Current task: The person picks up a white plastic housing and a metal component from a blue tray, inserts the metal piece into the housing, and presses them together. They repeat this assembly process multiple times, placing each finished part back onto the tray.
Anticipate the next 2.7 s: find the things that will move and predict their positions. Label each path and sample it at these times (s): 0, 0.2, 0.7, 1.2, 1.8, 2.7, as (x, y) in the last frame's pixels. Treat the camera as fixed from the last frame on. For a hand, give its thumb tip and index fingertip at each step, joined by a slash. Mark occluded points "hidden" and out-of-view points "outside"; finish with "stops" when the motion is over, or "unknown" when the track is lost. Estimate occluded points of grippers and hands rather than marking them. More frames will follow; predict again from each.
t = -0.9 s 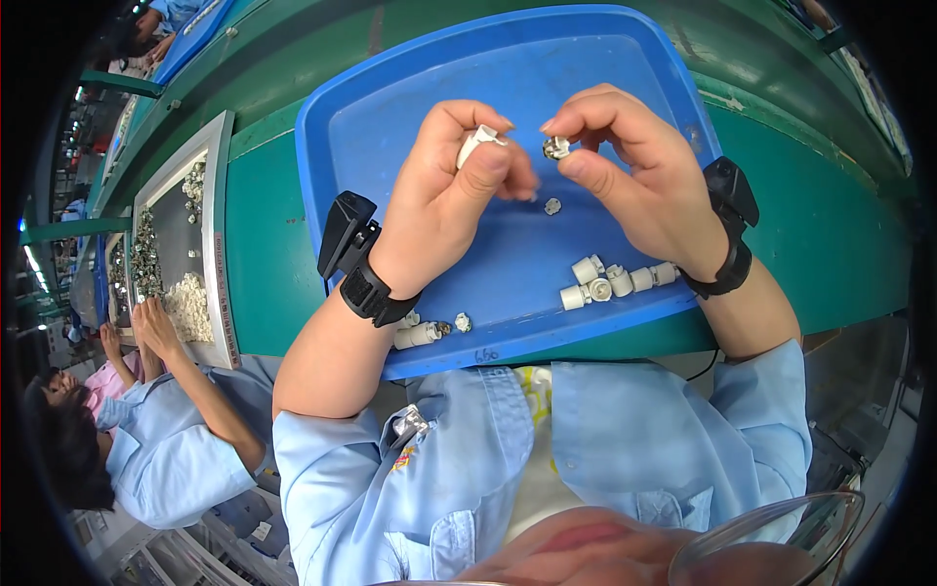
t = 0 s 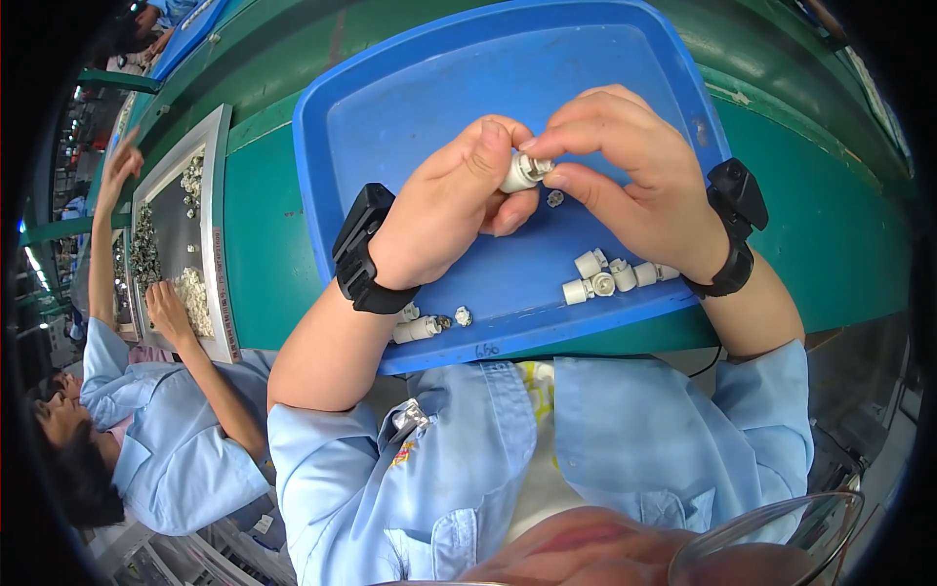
white cylindrical plastic housing: (517, 173) (527, 155) (521, 183) (526, 185) (534, 200) (543, 201)
small metal and white insert: (537, 167) (545, 150) (554, 140) (540, 143) (552, 162) (567, 162)
left hand: (501, 132)/(535, 162) (508, 129)/(537, 151) (522, 140)/(535, 136) (535, 153)/(543, 145) (546, 169)/(553, 153) (548, 160)/(568, 156)
right hand: (558, 174)/(546, 152) (563, 163)/(552, 138) (567, 157)/(549, 121) (566, 166)/(541, 99) (588, 154)/(560, 97) (579, 170)/(559, 142)

